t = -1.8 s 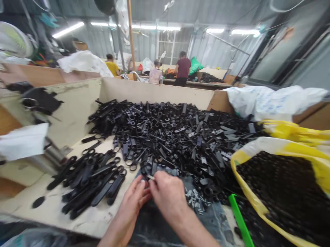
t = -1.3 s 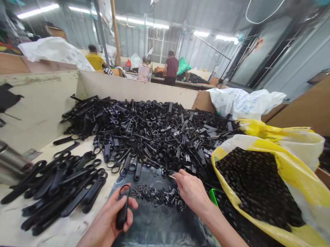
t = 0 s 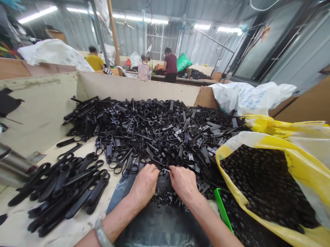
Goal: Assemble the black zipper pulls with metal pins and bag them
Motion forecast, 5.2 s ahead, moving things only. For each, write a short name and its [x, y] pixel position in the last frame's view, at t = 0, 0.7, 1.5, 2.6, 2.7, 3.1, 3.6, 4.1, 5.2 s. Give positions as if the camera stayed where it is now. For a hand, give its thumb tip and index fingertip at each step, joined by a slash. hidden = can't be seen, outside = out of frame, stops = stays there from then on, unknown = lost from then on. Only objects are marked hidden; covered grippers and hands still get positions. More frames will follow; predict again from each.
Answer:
black zipper pull with ring end: hidden hidden [127, 214] [126, 228] [124, 229] [125, 231] [131, 221] hidden [151, 233]
thin metal pin tool: [167, 170] [165, 181] [163, 183] [149, 222] [149, 222] [164, 212] [170, 185] [175, 165] hidden
left hand: [154, 175]/[160, 177] [149, 180]/[158, 181] [140, 205]/[140, 208] [149, 219]/[149, 225] [148, 219]/[148, 228] [148, 220]/[147, 227] [143, 217]/[136, 209] unknown
right hand: [171, 171]/[172, 173] [169, 182]/[163, 184] [166, 187]/[164, 192] [151, 223]/[149, 233] [151, 223]/[149, 230] [152, 221]/[150, 230] [160, 209]/[158, 216] [178, 172]/[178, 177] [158, 236]/[156, 223]

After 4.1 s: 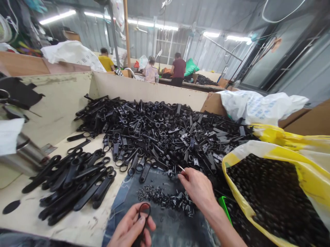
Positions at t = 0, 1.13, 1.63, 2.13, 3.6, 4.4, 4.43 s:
black zipper pull with ring end: hidden [158, 232] [160, 239] [153, 243] hidden [147, 220] [146, 221]
thin metal pin tool: [181, 168] hidden hidden hidden [188, 225] [180, 193] [180, 194]
right hand: [183, 175]/[184, 180] [165, 236]/[162, 223] [167, 240]/[164, 229] [163, 242]/[158, 218] [178, 233]/[174, 236] [171, 205]/[167, 213] [170, 207]/[167, 214]

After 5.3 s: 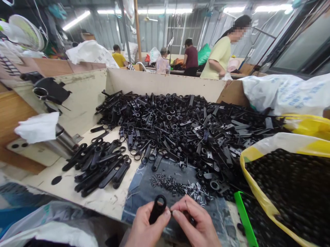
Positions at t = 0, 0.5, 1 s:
black zipper pull with ring end: [157, 209] [164, 206] [169, 217]
thin metal pin tool: [186, 206] [198, 215] [184, 211]
left hand: [174, 208]/[169, 216] [176, 206]/[167, 216] [173, 224]/[179, 216]
right hand: [175, 210]/[171, 216] [181, 215]/[177, 214] [184, 210]/[183, 213]

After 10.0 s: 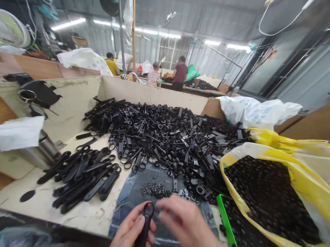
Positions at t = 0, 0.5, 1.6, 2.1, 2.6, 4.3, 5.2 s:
black zipper pull with ring end: [144, 192] [142, 230] [156, 240] [157, 245] outside hidden [155, 175]
thin metal pin tool: hidden [181, 177] hidden hidden hidden [178, 196] [174, 198]
right hand: [158, 213]/[155, 211] [185, 180]/[183, 183] [166, 238]/[160, 226] [168, 246]/[161, 234] outside/[161, 222] [171, 200]/[166, 195] [172, 193]/[169, 200]

